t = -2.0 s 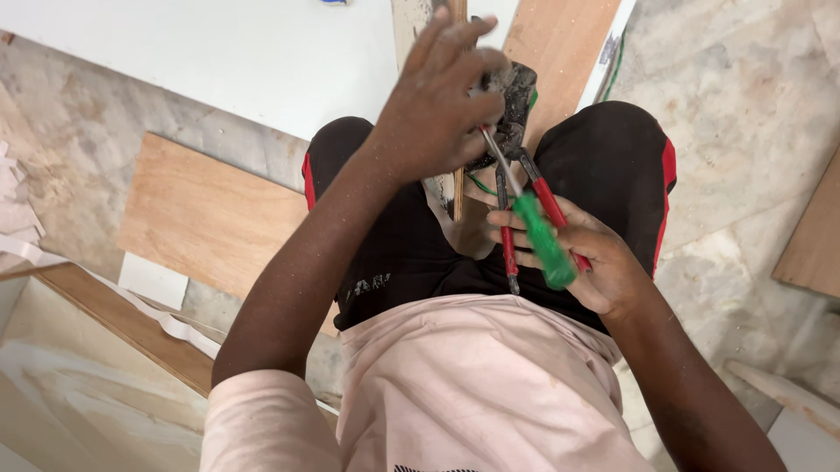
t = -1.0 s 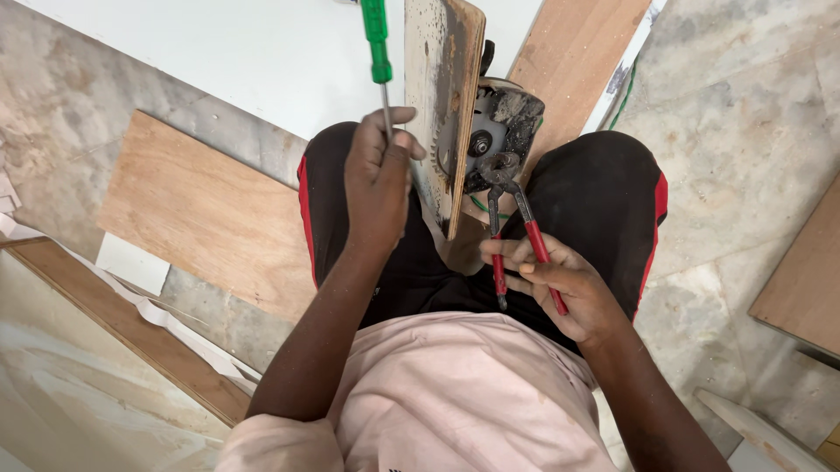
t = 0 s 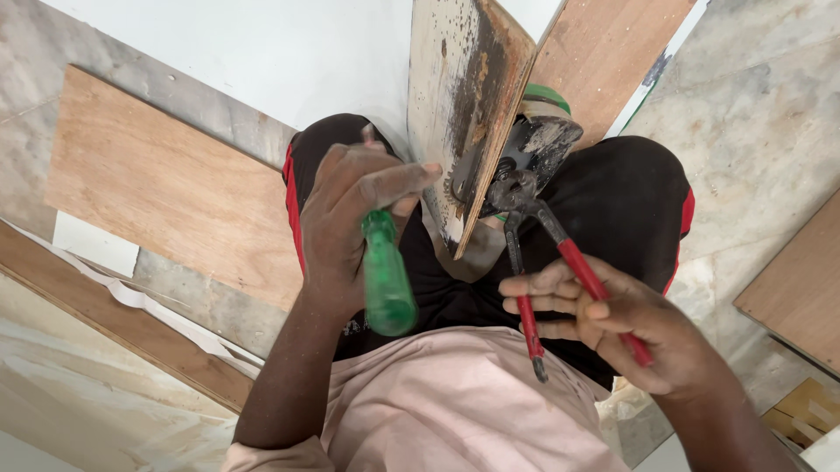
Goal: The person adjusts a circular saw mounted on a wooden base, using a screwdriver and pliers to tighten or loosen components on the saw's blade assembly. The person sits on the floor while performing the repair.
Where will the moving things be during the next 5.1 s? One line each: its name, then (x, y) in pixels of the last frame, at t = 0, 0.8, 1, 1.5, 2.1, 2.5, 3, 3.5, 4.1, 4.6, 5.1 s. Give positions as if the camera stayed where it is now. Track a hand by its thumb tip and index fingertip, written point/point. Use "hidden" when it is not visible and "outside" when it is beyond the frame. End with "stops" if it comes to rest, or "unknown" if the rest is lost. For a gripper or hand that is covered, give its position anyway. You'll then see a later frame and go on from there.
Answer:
green-handled screwdriver: (381, 229) (403, 190) (402, 208) (517, 344) (575, 291) (575, 273) (579, 265) (525, 294) (496, 286) (536, 279) (560, 261)
red-handled pincer pliers: (541, 252) (549, 261) (542, 261) (527, 257) (516, 226) (534, 308) (530, 289) (536, 265) (531, 266) (523, 253) (524, 253)
left hand: (418, 191)/(430, 171) (430, 200)/(447, 196) (422, 223)/(429, 204) (535, 388)/(532, 366) (587, 293)/(573, 289) (610, 276)/(573, 266) (587, 262)/(576, 241) (513, 278)/(531, 260) (505, 261)/(506, 251) (509, 266)/(499, 240) (501, 248)/(530, 243)
right hand: (592, 303)/(538, 278) (624, 275)/(554, 263) (605, 289)/(542, 268) (558, 316)/(518, 271) (546, 300)/(515, 276) (541, 306)/(516, 277) (536, 316)/(505, 278) (557, 324)/(516, 273) (574, 306)/(510, 263) (575, 297)/(503, 256) (599, 271)/(521, 251)

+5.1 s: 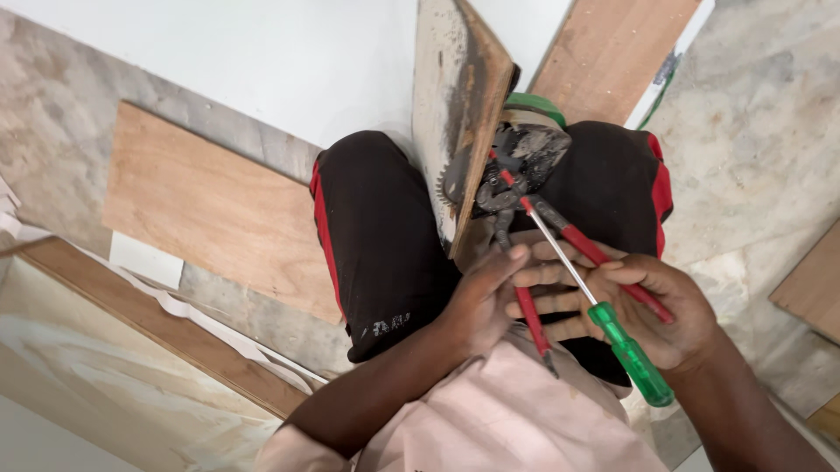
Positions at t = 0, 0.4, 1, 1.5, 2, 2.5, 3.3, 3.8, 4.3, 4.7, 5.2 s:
red-handled pincer pliers: (535, 249) (533, 264) (523, 253) (526, 253) (527, 258) (531, 261) (529, 264) (526, 265) (527, 260) (533, 244) (526, 277)
left hand: (514, 245)/(543, 239) (514, 221)/(565, 236) (516, 205)/(563, 218) (531, 205)/(568, 223) (535, 211)/(568, 226) (544, 251)/(566, 252) (548, 244)/(558, 254) (541, 237)/(560, 249) (520, 225)/(547, 265) (517, 244)/(550, 250) (531, 245)/(572, 225)
right hand: (607, 265)/(532, 249) (635, 287)/(610, 266) (504, 330)/(525, 280) (525, 329)/(551, 293) (535, 314)/(567, 287) (533, 329)/(602, 271) (515, 334)/(597, 274) (503, 331)/(583, 283) (550, 295)/(560, 292) (583, 250)/(591, 266) (517, 337)/(526, 300)

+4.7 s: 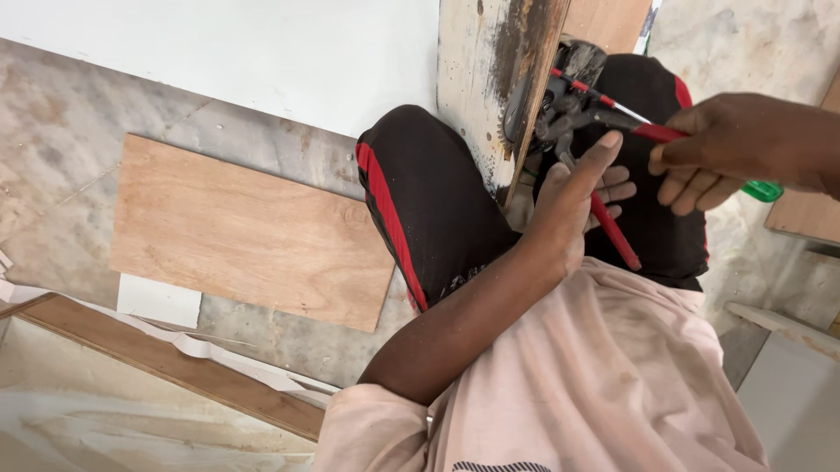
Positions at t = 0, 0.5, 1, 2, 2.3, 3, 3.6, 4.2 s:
green-handled screwdriver: (654, 127) (654, 127) (654, 127) (654, 127) (654, 127) (654, 127) (654, 127) (633, 127)
red-handled pincer pliers: (608, 157) (614, 183) (603, 139) (595, 155) (599, 159) (732, 238) outside outside
circular saw on wooden base: (532, 89) (532, 89) (532, 89) (532, 89) (532, 89) (537, 94) (519, 82) (512, 76)
left hand: (609, 145)/(620, 164) (613, 151)/(629, 141) (585, 125)/(620, 132) (577, 117)/(602, 123) (590, 135)/(615, 134) outside outside outside
right hand: (654, 152)/(655, 173) (613, 245)/(614, 208) (603, 208)/(598, 152) (588, 212)/(598, 187) (601, 234)/(606, 195) (790, 271)/(744, 260) (608, 42)/(617, 17) (622, 118)/(597, 109)

